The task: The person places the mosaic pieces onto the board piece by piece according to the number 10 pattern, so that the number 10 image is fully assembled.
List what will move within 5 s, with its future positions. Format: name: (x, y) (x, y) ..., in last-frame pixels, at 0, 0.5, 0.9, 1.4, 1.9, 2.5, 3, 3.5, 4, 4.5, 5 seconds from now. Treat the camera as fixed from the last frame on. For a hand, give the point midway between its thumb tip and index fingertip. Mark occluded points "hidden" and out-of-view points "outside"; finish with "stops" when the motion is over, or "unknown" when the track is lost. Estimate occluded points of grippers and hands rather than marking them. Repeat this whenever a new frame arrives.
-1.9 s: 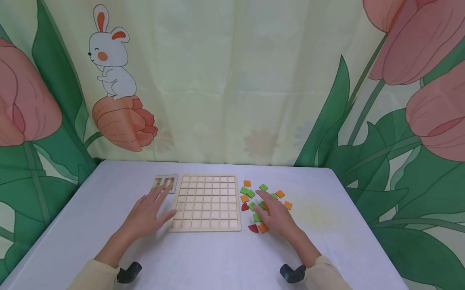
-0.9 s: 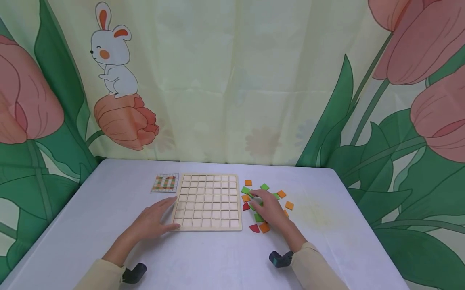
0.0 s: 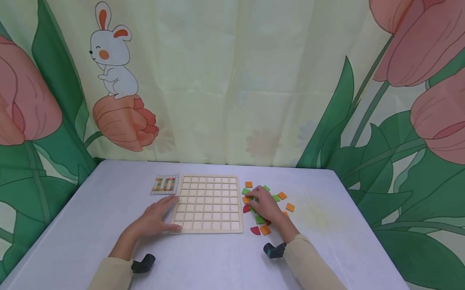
orange square mosaic tile: (246, 200) (246, 199) (245, 197) (235, 194) (224, 196) (215, 194) (210, 194) (205, 193) (200, 191) stops
right hand: (248, 200) (248, 200) (246, 199) (237, 196) (226, 197) (217, 195) (212, 195) (205, 194) (201, 192) stops

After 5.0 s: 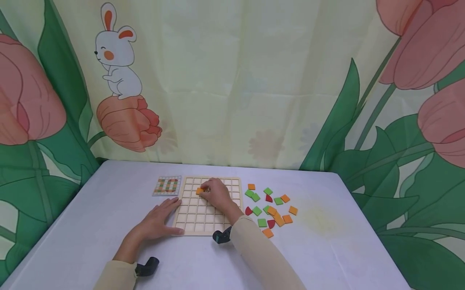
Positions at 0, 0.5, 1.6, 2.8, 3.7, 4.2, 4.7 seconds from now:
orange square mosaic tile: (200, 191) (196, 190) (188, 188) stops
right hand: (201, 192) (197, 191) (191, 189) (191, 186) (206, 185) (212, 185) (221, 186)

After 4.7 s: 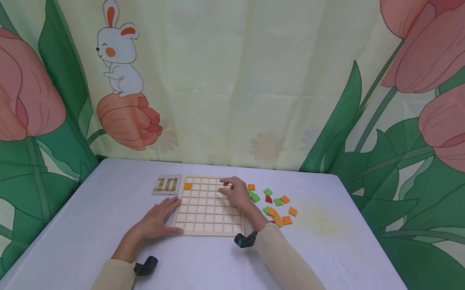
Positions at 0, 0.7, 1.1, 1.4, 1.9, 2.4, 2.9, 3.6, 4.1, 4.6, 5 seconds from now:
green square mosaic tile: (255, 197) (255, 197) (255, 197) (255, 197) (255, 197) (255, 198) (253, 197) (235, 194) (222, 192) (216, 191) (213, 191)
right hand: (221, 186) (233, 187) (243, 189) (248, 190) (256, 195) (257, 198) (255, 197) (237, 194) (224, 193) (217, 193) (215, 193)

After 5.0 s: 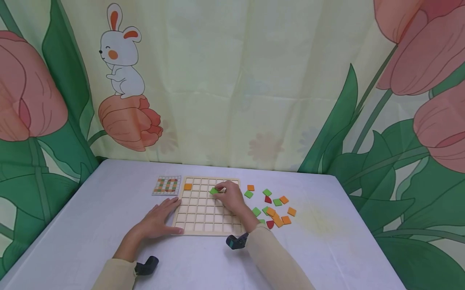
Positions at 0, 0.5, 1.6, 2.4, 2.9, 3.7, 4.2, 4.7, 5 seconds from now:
green square mosaic tile: (214, 191) (211, 192) (203, 190) (200, 189) (197, 188) stops
right hand: (215, 193) (213, 193) (205, 191) (202, 190) (199, 188) (197, 186) (207, 187) (225, 187) (233, 187)

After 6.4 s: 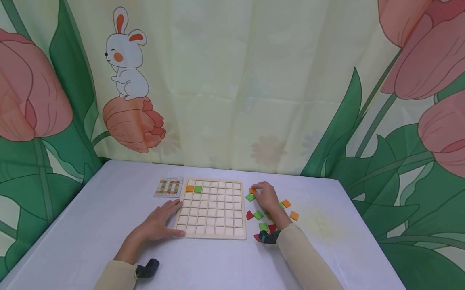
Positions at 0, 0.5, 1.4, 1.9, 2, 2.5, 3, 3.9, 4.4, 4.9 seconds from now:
orange square mosaic tile: (253, 191) (252, 192) (241, 194) (234, 194) (232, 194) (225, 194) (216, 196) (203, 197) (200, 197) (197, 196)
right hand: (255, 191) (255, 193) (243, 195) (235, 195) (234, 195) (226, 195) (217, 196) (204, 198) (201, 198) (199, 197)

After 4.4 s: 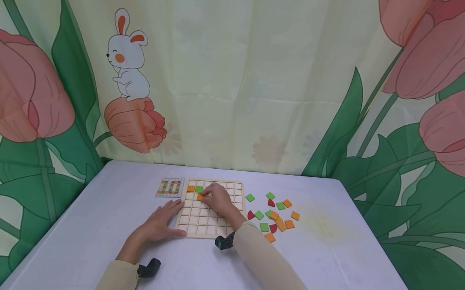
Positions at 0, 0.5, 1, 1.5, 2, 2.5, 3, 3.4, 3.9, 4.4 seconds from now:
right hand: (202, 198) (200, 197) (199, 198) (205, 197) (215, 198) (230, 197) (245, 194) (253, 196) (253, 198) (244, 197)

